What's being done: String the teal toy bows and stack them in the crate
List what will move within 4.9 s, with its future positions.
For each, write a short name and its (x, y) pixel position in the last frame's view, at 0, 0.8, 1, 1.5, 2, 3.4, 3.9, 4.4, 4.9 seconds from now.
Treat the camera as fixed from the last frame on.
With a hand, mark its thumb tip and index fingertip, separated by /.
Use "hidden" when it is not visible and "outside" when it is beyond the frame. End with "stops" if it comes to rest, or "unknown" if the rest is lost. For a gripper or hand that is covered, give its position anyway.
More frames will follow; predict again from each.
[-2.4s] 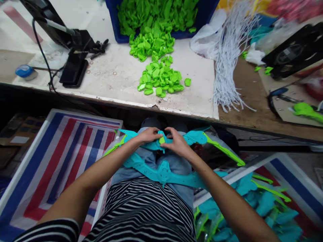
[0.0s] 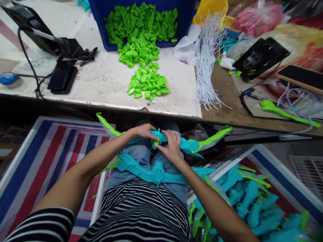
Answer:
teal toy bow with green tips: (158, 173) (158, 173) (158, 172) (153, 166) (154, 160) (153, 157) (154, 165) stops
small green plastic cap: hidden hidden (170, 88) (181, 104) (171, 133) (152, 163) hidden hidden hidden
left hand: (160, 140)/(153, 137) (156, 162)/(159, 151) (157, 186)/(156, 161) (153, 181)/(153, 156) (159, 154)/(148, 155) (155, 161)/(152, 155) (149, 173)/(158, 160) (155, 166)/(156, 152) (155, 160)/(154, 161)
right hand: (155, 142)/(159, 132) (165, 94)/(162, 90) (169, 91)/(167, 89) (179, 106)/(177, 101) (168, 141)/(165, 133) (152, 164)/(155, 151) (166, 95)/(164, 91) (182, 95)/(181, 96) (172, 94)/(176, 95)

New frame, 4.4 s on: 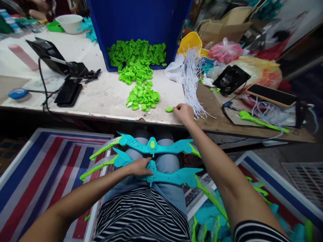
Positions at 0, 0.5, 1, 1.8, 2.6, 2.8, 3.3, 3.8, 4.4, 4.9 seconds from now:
teal toy bow with green tips: (151, 173) (151, 173) (151, 170) (150, 170) (145, 165) (145, 165) (147, 165) stops
small green plastic cap: (169, 109) (169, 110) (150, 170) (149, 172) (146, 166) (145, 166) (148, 164) (148, 164) hidden hidden
white bowstring: hidden hidden hidden hidden hidden hidden (209, 117) (214, 153) stops
white bowstring: hidden hidden hidden hidden hidden hidden (213, 113) (226, 150) (213, 147) (214, 145)
left hand: (152, 174)/(153, 161) (152, 168)/(151, 169) (155, 162)/(150, 164) (154, 166)/(152, 165) (147, 160)/(144, 155) (146, 159)/(144, 155) (150, 150)/(147, 146) (198, 194)/(199, 198) (205, 197)/(210, 199) (211, 200)/(214, 203)
right hand: (173, 108)/(173, 109) (165, 107)/(168, 108) (151, 175)/(148, 171) (147, 172)/(150, 156) (204, 113)/(201, 110) (202, 111)/(201, 110) (217, 128)/(216, 130) (232, 204)/(226, 202) (222, 205)/(216, 201) (224, 206)/(218, 202)

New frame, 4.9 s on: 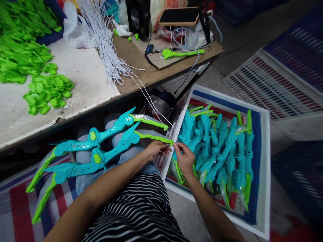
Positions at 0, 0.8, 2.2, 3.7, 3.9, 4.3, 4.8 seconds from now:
teal toy bow with green tips: (93, 137) (93, 137) (93, 137) (93, 136) (94, 136) (101, 131) (92, 131)
teal toy bow with green tips: (97, 159) (97, 159) (95, 160) (57, 181) stops
white bowstring: (154, 109) (152, 113) (120, 181) hidden hidden (57, 209) (57, 209)
white bowstring: (151, 99) (151, 101) (155, 100) (165, 93) (153, 101) (110, 140) (87, 151)
left hand: (169, 145)/(171, 146) (169, 146)/(171, 147) (57, 230)/outside (167, 133)/(165, 134) (150, 133)/(147, 136) (17, 171)/(25, 179) (82, 153)/(86, 149)
right hand: (175, 144)/(172, 144) (173, 146)/(171, 146) (175, 147)/(175, 146) (163, 130)/(163, 128) (163, 129)/(166, 120) (159, 117)/(166, 103) (81, 138)/(75, 134)

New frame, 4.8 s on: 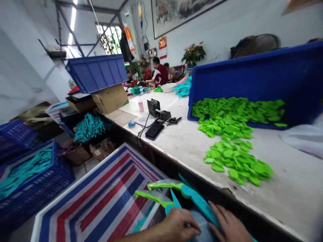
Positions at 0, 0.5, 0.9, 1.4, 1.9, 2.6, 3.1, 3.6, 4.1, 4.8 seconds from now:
teal toy bow with green tips: (222, 225) outside outside outside outside outside outside outside outside outside
left hand: (201, 237)/(202, 234) (190, 216)/(191, 220) (172, 178)/(169, 181) (171, 177)/(169, 179) (174, 179)/(171, 182) (173, 179)/(169, 182) (172, 179)/(170, 177) (169, 183)/(166, 182) (166, 172)/(168, 176) (162, 179)/(160, 183)

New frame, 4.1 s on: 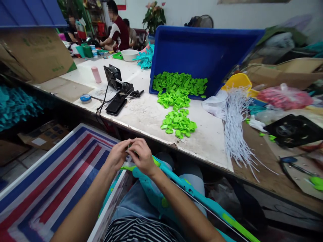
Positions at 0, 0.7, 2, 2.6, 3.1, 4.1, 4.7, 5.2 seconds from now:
teal toy bow with green tips: (188, 188) (185, 185) (183, 183) (185, 184) stops
teal toy bow with green tips: (163, 202) (163, 202) (163, 202) (163, 202) (163, 202) (158, 217) (164, 221) (168, 225)
white bowstring: hidden hidden hidden hidden hidden (127, 219) (131, 230) (122, 225)
white bowstring: (197, 202) (187, 204) (179, 192) (181, 199) hidden hidden hidden hidden
left hand: (132, 141)/(134, 144) (128, 148)/(127, 152) (128, 145)/(130, 146) (133, 148)/(136, 150) (127, 158)/(130, 154) (119, 207)/(117, 214) (129, 207)/(134, 200) (110, 165)/(111, 165)
right hand: (131, 146)/(130, 150) (128, 153)/(126, 155) (131, 145)/(127, 144) (135, 146)/(133, 148) (135, 152)/(133, 154) (115, 173)/(112, 164) (117, 177)/(116, 170) (120, 176)/(118, 169)

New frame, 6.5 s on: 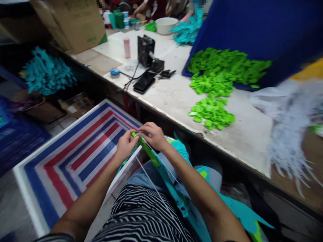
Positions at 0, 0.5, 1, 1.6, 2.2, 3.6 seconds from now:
teal toy bow with green tips: (181, 204) (188, 207) (189, 208) (176, 172) (180, 177) (177, 203)
white bowstring: (156, 192) (152, 186) (142, 169) (153, 182) (170, 203) (156, 194)
right hand: (138, 133)/(136, 132) (136, 135)/(136, 134) (137, 136)/(138, 135) (132, 134)/(134, 134) (144, 132)/(140, 134) (142, 138)/(138, 139)

